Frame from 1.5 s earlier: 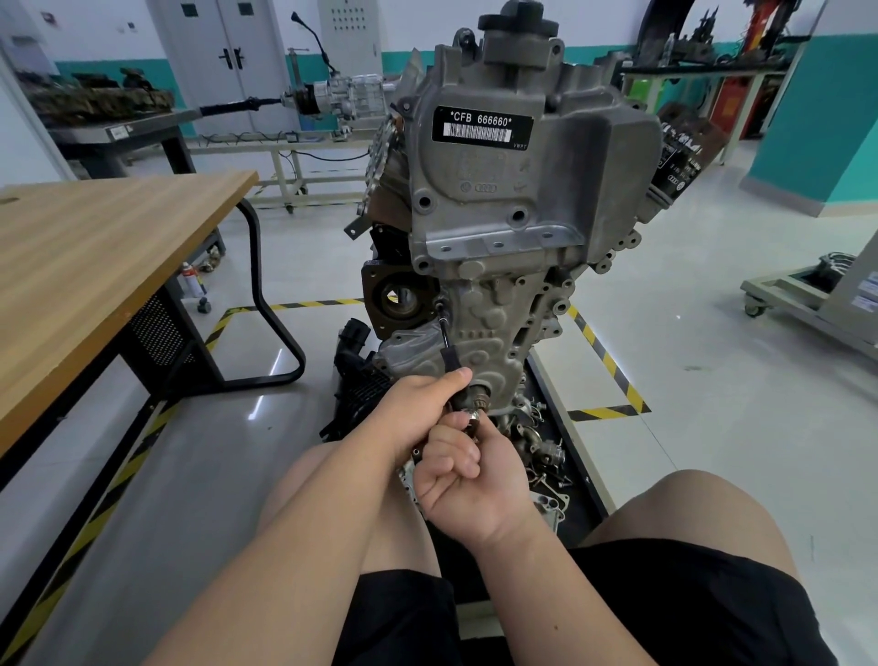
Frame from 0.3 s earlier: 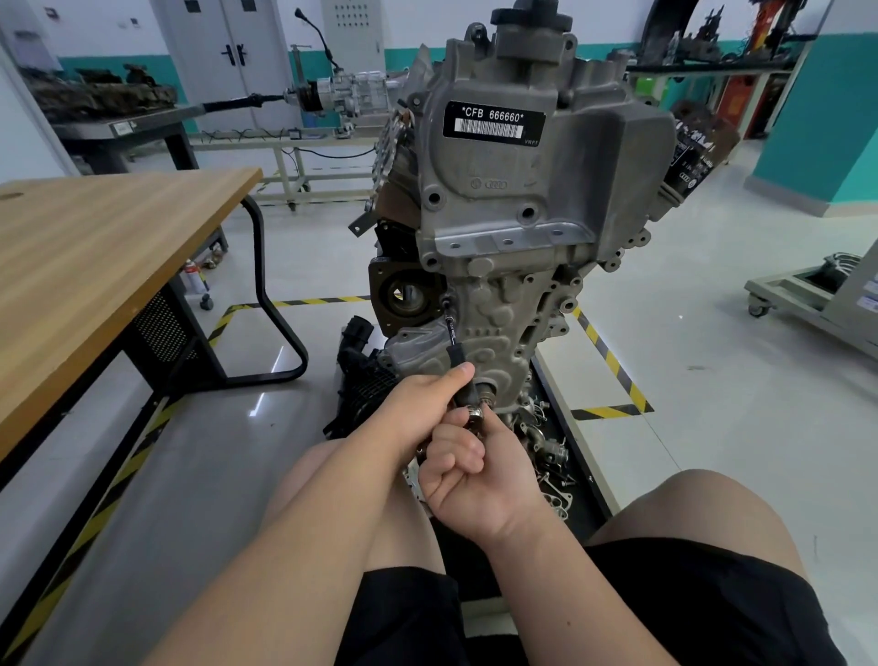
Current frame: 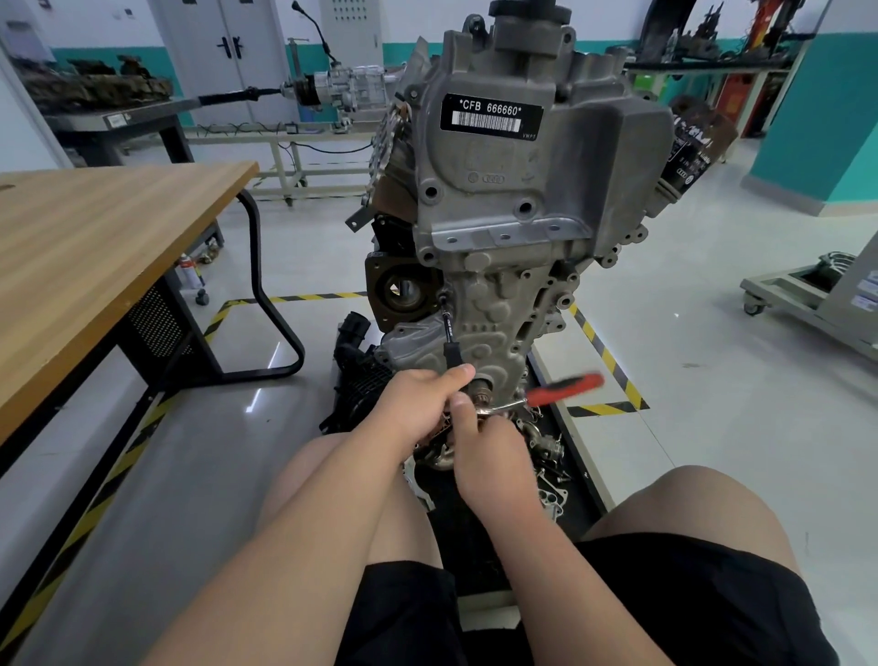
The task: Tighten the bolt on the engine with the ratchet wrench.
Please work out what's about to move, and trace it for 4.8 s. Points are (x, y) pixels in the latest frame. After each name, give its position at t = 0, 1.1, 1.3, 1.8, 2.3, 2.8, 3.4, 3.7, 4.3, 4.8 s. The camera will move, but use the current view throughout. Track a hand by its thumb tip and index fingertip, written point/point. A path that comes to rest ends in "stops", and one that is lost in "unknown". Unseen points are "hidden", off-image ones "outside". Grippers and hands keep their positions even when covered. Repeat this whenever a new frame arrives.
ratchet wrench with red handle and black extension: (486, 409) (483, 407) (482, 405) (466, 395) (483, 403) (470, 395) (484, 395) (473, 395) (475, 402) (469, 398)
left hand: (471, 365)/(454, 404) (469, 366)/(445, 404) (469, 364)/(440, 399) (468, 364)/(465, 403) (467, 368)/(438, 407) (469, 362)/(471, 404) (468, 364)/(440, 405) (463, 353)/(463, 407) (465, 369)/(435, 403) (467, 357)/(472, 402)
right hand: (459, 391)/(456, 452) (454, 394)/(457, 443) (453, 391)/(456, 443) (468, 405)/(464, 424) (451, 393)/(478, 447) (475, 402)/(466, 420) (449, 394)/(483, 441) (489, 391)/(453, 422) (446, 396)/(466, 438) (471, 398)/(456, 413)

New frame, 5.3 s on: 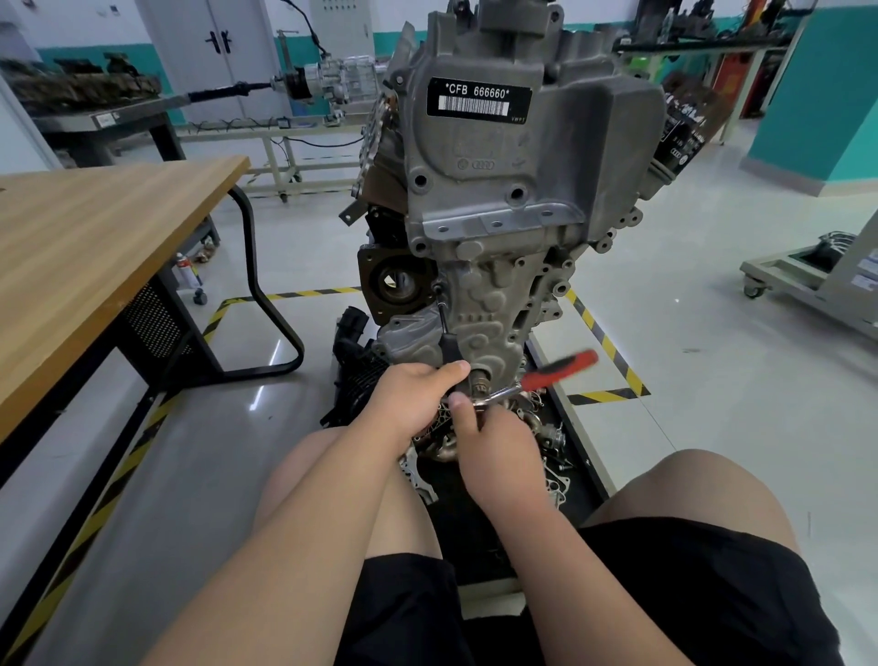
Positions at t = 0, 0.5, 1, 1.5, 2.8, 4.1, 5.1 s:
ratchet wrench with red handle and black extension: (480, 401) (481, 388) (462, 385) (479, 388) (459, 394) (459, 392) (475, 376)
left hand: (465, 363)/(432, 392) (466, 355)/(464, 396) (460, 357)/(431, 387) (465, 355)/(456, 402) stops
right hand: (454, 389)/(460, 436) (494, 388)/(465, 403) (470, 384)/(443, 426) (496, 382)/(458, 410) (470, 381)/(443, 409) (467, 374)/(434, 411) (459, 370)/(466, 376)

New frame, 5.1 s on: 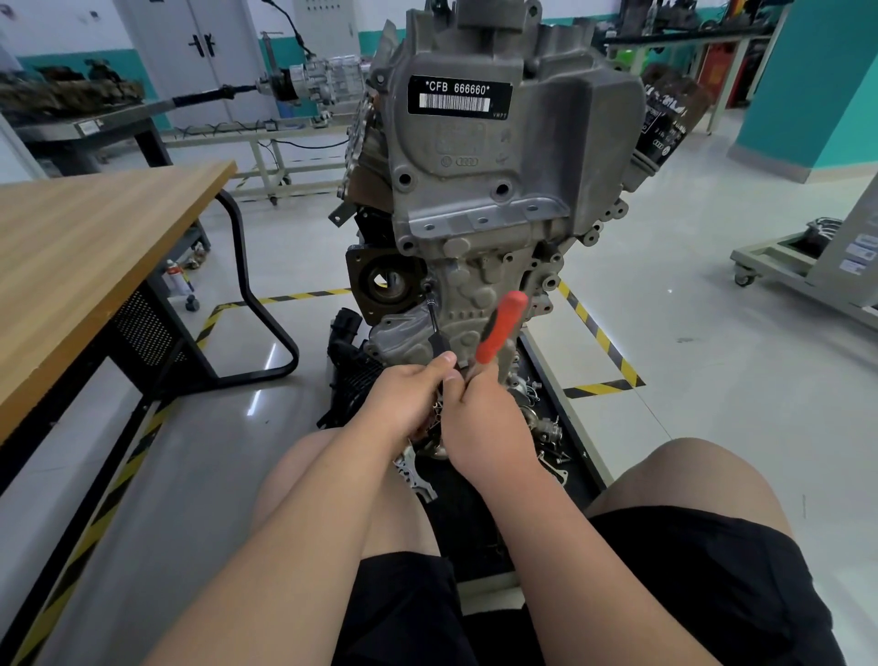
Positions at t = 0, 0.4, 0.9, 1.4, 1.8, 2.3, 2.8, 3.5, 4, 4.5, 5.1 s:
ratchet wrench with red handle and black extension: (466, 372) (478, 375) (458, 389) (457, 388) (481, 385) (514, 375) (523, 398) (506, 412) (503, 422) (458, 430) (408, 437)
small metal bolt: hidden hidden hidden hidden hidden (369, 338) (383, 348) (393, 366) (389, 374) (377, 350) (386, 339)
handful of metal bolts: hidden hidden hidden hidden (407, 391) (362, 367) (367, 379) (382, 397) hidden hidden hidden
left hand: (453, 352)/(451, 392) (449, 347)/(448, 392) (448, 352)/(453, 391) (441, 347)/(447, 381) (403, 371)/(414, 364) (369, 341)/(369, 339) (387, 327)/(380, 352) (395, 347)/(386, 369) (393, 356)/(387, 371) (367, 339)/(385, 344) (381, 324)/(386, 339)
right hand: (450, 366)/(458, 373) (458, 368)/(438, 385) (473, 371)/(446, 389) (468, 369)/(426, 392) (486, 387)/(471, 393) (517, 368)/(499, 375) (525, 393)/(508, 394) (508, 406)/(486, 405) (508, 419)/(486, 416) (462, 434)/(448, 426) (400, 449)/(389, 437)

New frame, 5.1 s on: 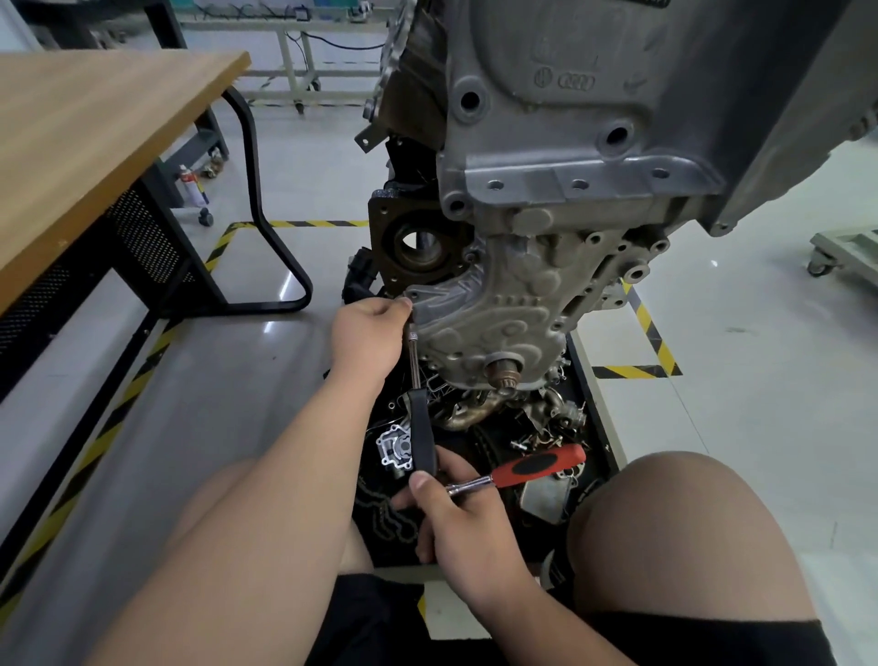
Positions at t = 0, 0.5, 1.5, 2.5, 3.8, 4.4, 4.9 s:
ratchet wrench with red handle and black extension: (425, 460) (422, 463) (431, 452) (419, 428) (419, 458) stops
left hand: (406, 296)/(411, 317) (412, 307)/(419, 304) (434, 379)/(446, 409) (430, 377)/(442, 411) (427, 372)/(436, 413) (430, 376)/(435, 417) (419, 368)/(440, 413)
right hand: (413, 471)/(402, 460) (410, 472)/(398, 473) (439, 425)/(404, 439) (404, 435)/(396, 432) (429, 466)/(403, 490) (425, 459)/(424, 436) (435, 456)/(407, 472)

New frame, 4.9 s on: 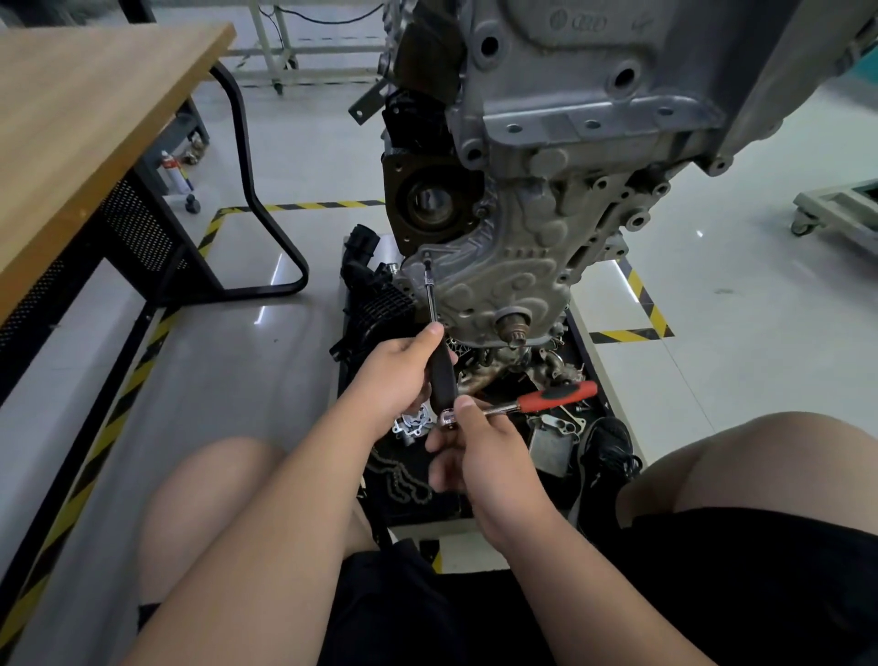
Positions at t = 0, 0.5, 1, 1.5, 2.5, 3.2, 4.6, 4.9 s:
left hand: (438, 319)/(458, 362) (442, 326)/(452, 367) (445, 327)/(452, 367) (443, 327)/(461, 365) (444, 330)/(464, 362) (445, 331)/(442, 365) (452, 335)/(451, 372) (454, 334)/(457, 373)
right hand: (459, 398)/(433, 415) (458, 396)/(428, 412) (457, 395)/(442, 399) (461, 396)/(426, 406) (464, 396)/(427, 404) (454, 394)/(468, 368) (453, 400)/(476, 363) (432, 406)/(456, 356)

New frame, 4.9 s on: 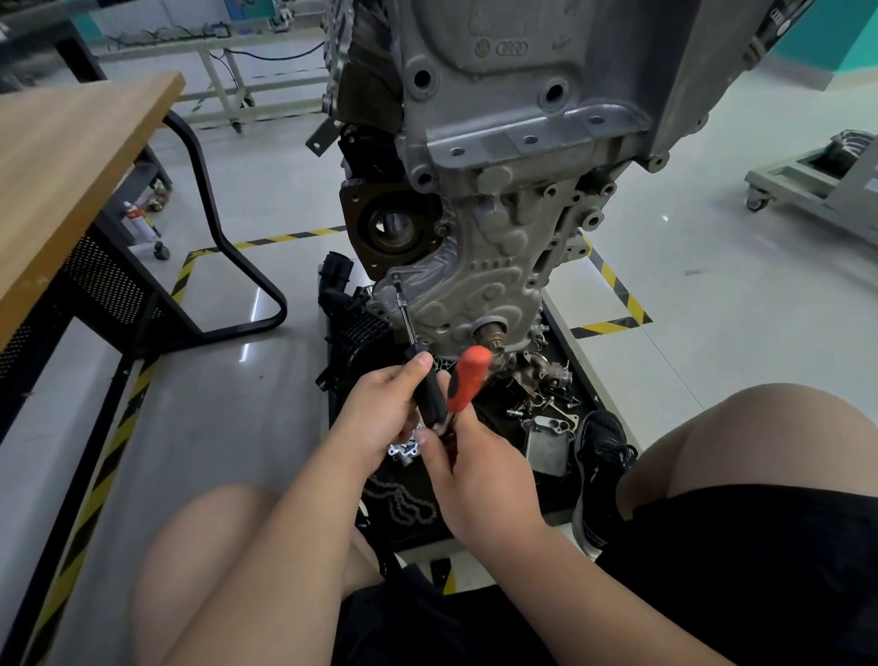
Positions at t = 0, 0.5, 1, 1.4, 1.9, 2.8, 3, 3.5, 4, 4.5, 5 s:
left hand: (430, 352)/(439, 390) (430, 355)/(436, 392) (433, 354)/(450, 386) (435, 352)/(449, 384) (431, 351)/(450, 383) (431, 356)/(448, 393) (433, 360)/(420, 405) (434, 360)/(445, 398) (439, 363)/(436, 401) (437, 365)/(426, 402) (436, 360)/(453, 390)
right hand: (417, 426)/(435, 373) (448, 411)/(442, 425) (450, 413)/(416, 432) (451, 408)/(418, 440) (433, 417)/(427, 405) (448, 410)/(421, 438) (456, 408)/(420, 436) (451, 406)/(429, 445) (442, 410)/(465, 477) (428, 418)/(473, 469) (448, 406)/(418, 455)

